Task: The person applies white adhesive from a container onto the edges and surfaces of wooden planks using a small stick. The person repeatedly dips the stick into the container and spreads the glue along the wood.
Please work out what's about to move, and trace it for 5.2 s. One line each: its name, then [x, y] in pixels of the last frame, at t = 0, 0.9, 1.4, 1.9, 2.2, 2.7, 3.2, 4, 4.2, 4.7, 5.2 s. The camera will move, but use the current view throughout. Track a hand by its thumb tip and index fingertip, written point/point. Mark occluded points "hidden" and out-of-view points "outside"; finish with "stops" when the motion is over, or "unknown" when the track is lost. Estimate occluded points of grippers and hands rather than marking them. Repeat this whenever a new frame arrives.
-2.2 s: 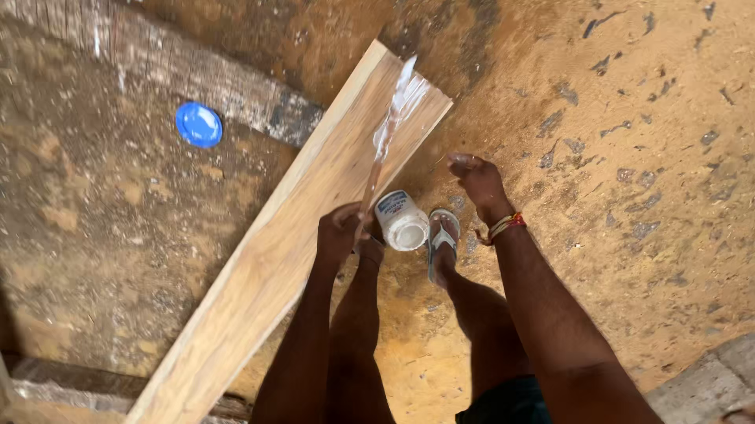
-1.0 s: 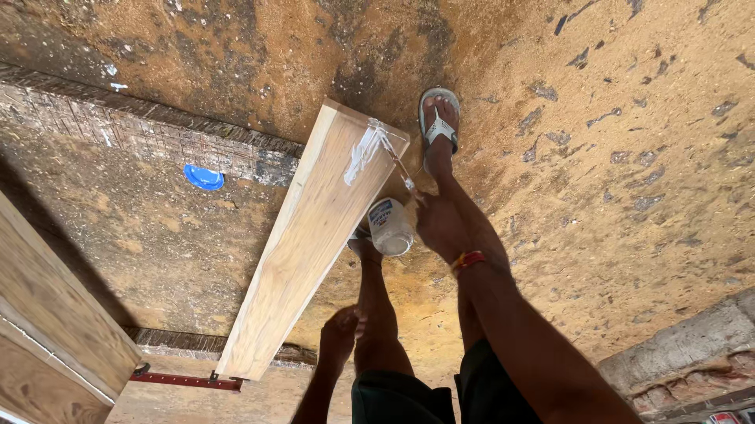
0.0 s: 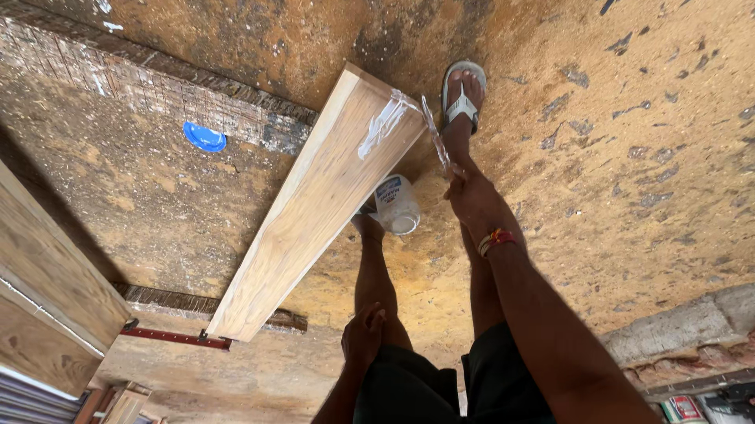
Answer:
thin wooden glue stick: [447, 163] [430, 145] [426, 142] [411, 132] [413, 137] [414, 131] [421, 185] [400, 283] [455, 286] [431, 258] [410, 272]
left hand: [382, 313]/[378, 305] [390, 308]/[384, 301] [389, 306]/[384, 300] [389, 307]/[385, 301] [390, 305]/[385, 300] [385, 302]/[379, 294] [336, 300]/[330, 286] [383, 338]/[383, 328] [392, 353]/[392, 343] [440, 350]/[437, 339] [446, 364]/[442, 354]
right hand: [456, 178]/[454, 167] [433, 167]/[438, 166] [436, 168]/[437, 151] [421, 159]/[424, 142] [422, 167]/[429, 161] [427, 160]/[429, 159] [439, 221]/[434, 198] [429, 314]/[433, 302] [479, 314]/[480, 300] [463, 277]/[453, 261] [432, 280]/[424, 266]

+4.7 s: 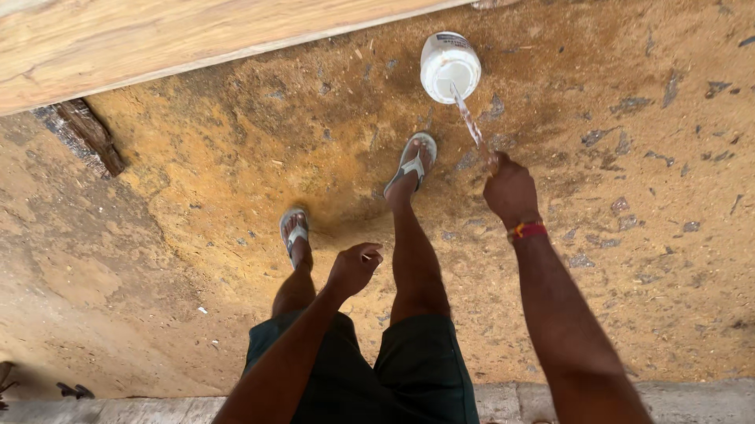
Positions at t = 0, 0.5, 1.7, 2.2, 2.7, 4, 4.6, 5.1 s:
thin wooden glue stick: [475, 133] [458, 119] [475, 139] [372, 189] [122, 148] outside outside outside
white Fevicol Marine glue container: [449, 67] [449, 67] [449, 67] [353, 132] [120, 94] outside outside outside
left hand: [378, 259]/[378, 246] [353, 289]/[352, 277] [345, 269]/[349, 259] [232, 251]/[238, 234] [73, 223]/[84, 217] outside outside outside
right hand: [496, 176]/[496, 154] [475, 147]/[489, 120] [447, 102]/[439, 43] [347, 164]/[334, 106] [120, 126]/[75, 69] outside outside outside

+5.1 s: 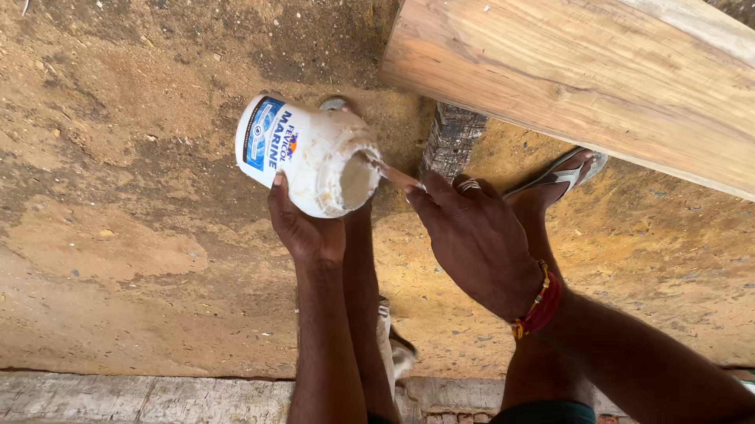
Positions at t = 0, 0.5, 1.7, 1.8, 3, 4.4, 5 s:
thin wooden glue stick: [401, 179] [408, 178] [500, 116] [498, 115] [483, 143] [367, 211] [355, 208]
white Fevicol Marine glue container: [307, 155] [311, 148] [324, 153] [328, 152] [316, 153] [270, 138] [254, 137]
left hand: [281, 178]/[294, 151] [302, 177]/[270, 157] [285, 190]/[300, 152] [289, 188]/[303, 151] [283, 194]/[290, 163] [219, 171]/[248, 136] [201, 168]/[236, 135]
right hand: [433, 210]/[418, 189] [443, 207]/[425, 179] [534, 170]/[538, 154] [522, 165]/[529, 149] [512, 213]/[525, 204] [425, 73]/[474, 42] [406, 49]/[440, 17]

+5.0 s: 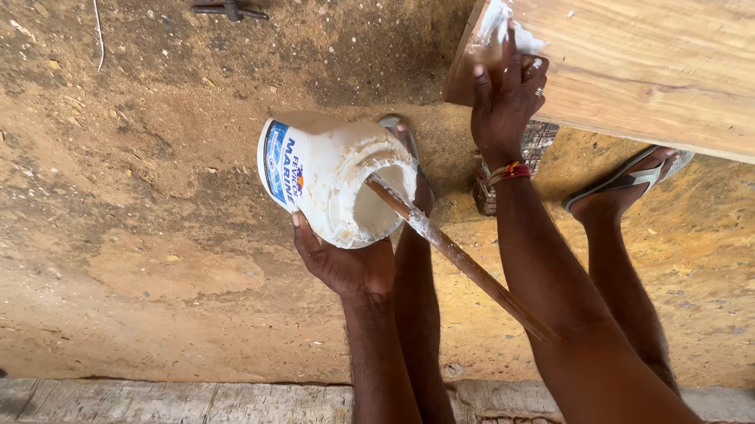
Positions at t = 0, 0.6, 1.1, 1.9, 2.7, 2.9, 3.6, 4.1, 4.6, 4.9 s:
thin wooden glue stick: [446, 245] [445, 246] [461, 242] [393, 242] [408, 240] [420, 238] [434, 250] [457, 253] [469, 252] [469, 250]
white Fevicol Marine glue container: [337, 178] [332, 173] [345, 168] [285, 176] [295, 174] [304, 168] [317, 180] [337, 178] [350, 176] [353, 180]
left hand: [295, 220]/[315, 174] [286, 227]/[313, 179] [304, 223]/[326, 174] [251, 227]/[281, 181] [269, 229]/[293, 181] [277, 225]/[301, 179] [286, 232]/[313, 182] [303, 229]/[327, 181] [315, 233]/[339, 186] [317, 229]/[338, 180]
right hand: [478, 63]/[517, 24] [484, 53]/[495, 19] [534, 21]/[516, 7] outside/[473, 2] [526, 16]/[474, 16] [521, 35]/[474, 37] outside [547, 78]/[487, 37] [531, 81]/[483, 34] [556, 113]/[558, 43]

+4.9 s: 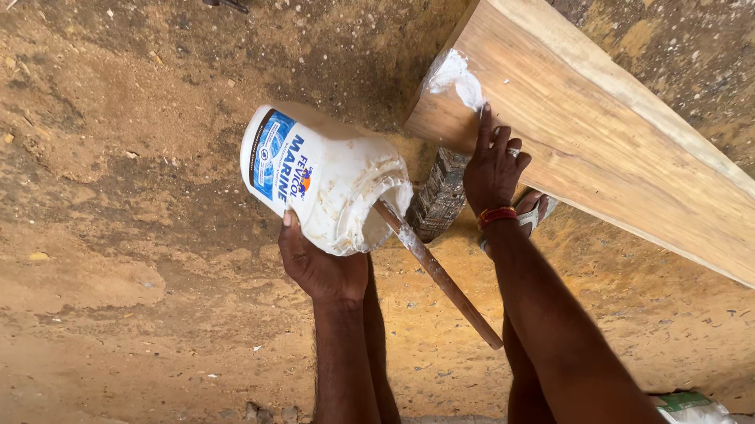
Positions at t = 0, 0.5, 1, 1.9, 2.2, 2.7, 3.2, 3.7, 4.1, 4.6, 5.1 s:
thin wooden glue stick: [425, 257] [426, 261] [420, 260] [391, 257] [385, 255] [392, 251] [409, 249] [409, 252] [410, 254] [406, 257] [422, 262]
white Fevicol Marine glue container: [324, 179] [327, 177] [320, 176] [278, 181] [271, 181] [276, 176] [294, 168] [295, 173] [298, 173] [296, 181] [325, 181]
left hand: [284, 220]/[306, 179] [288, 216]/[311, 173] [277, 222]/[299, 178] [239, 236]/[264, 179] [230, 233]/[256, 177] [236, 234]/[265, 178] [253, 229]/[281, 173] [261, 233]/[284, 175] [258, 228]/[286, 170] [264, 232]/[282, 173] [296, 236]/[309, 175]
right hand: [488, 160]/[495, 104] [478, 163]/[493, 113] [469, 159]/[496, 115] [412, 124]/[467, 90] [404, 130]/[451, 74] [443, 112]/[470, 63] [471, 116]/[465, 59] [461, 123]/[462, 70] [431, 151]/[458, 97] [440, 159]/[470, 111] [511, 204]/[533, 193]

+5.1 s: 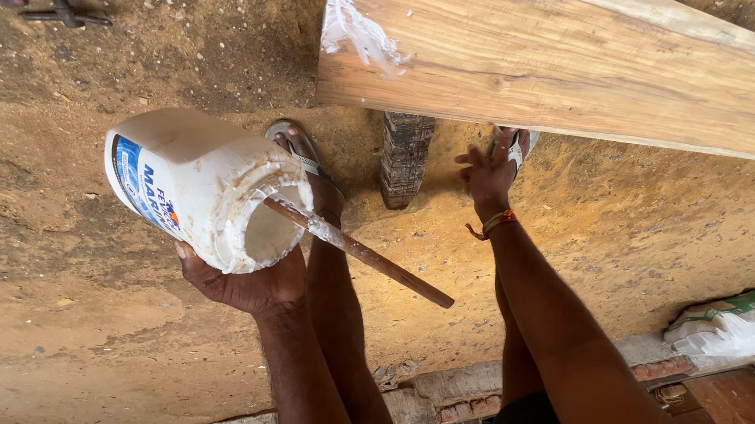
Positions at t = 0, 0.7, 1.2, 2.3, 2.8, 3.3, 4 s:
thin wooden glue stick: [346, 244] [439, 238] [526, 309] [555, 303] [511, 356] [463, 375] [403, 364]
white Fevicol Marine glue container: [208, 188] [367, 160] [462, 201] [523, 204] [462, 259] [426, 241] [364, 230]
long light wooden plank: [560, 71] [549, 87] [646, 68] [726, 2] outside stops
left hand: [179, 256]/[195, 186] [361, 228]/[350, 150] [471, 277]/[436, 193] [504, 222]/[490, 181] [436, 290]/[433, 241] [377, 251]/[403, 221] [309, 244]/[345, 214]
right hand: [473, 147]/[498, 128] [577, 111]/[561, 104] [654, 110]/[631, 104] outside [745, 65]/outside [652, 71]/outside outside

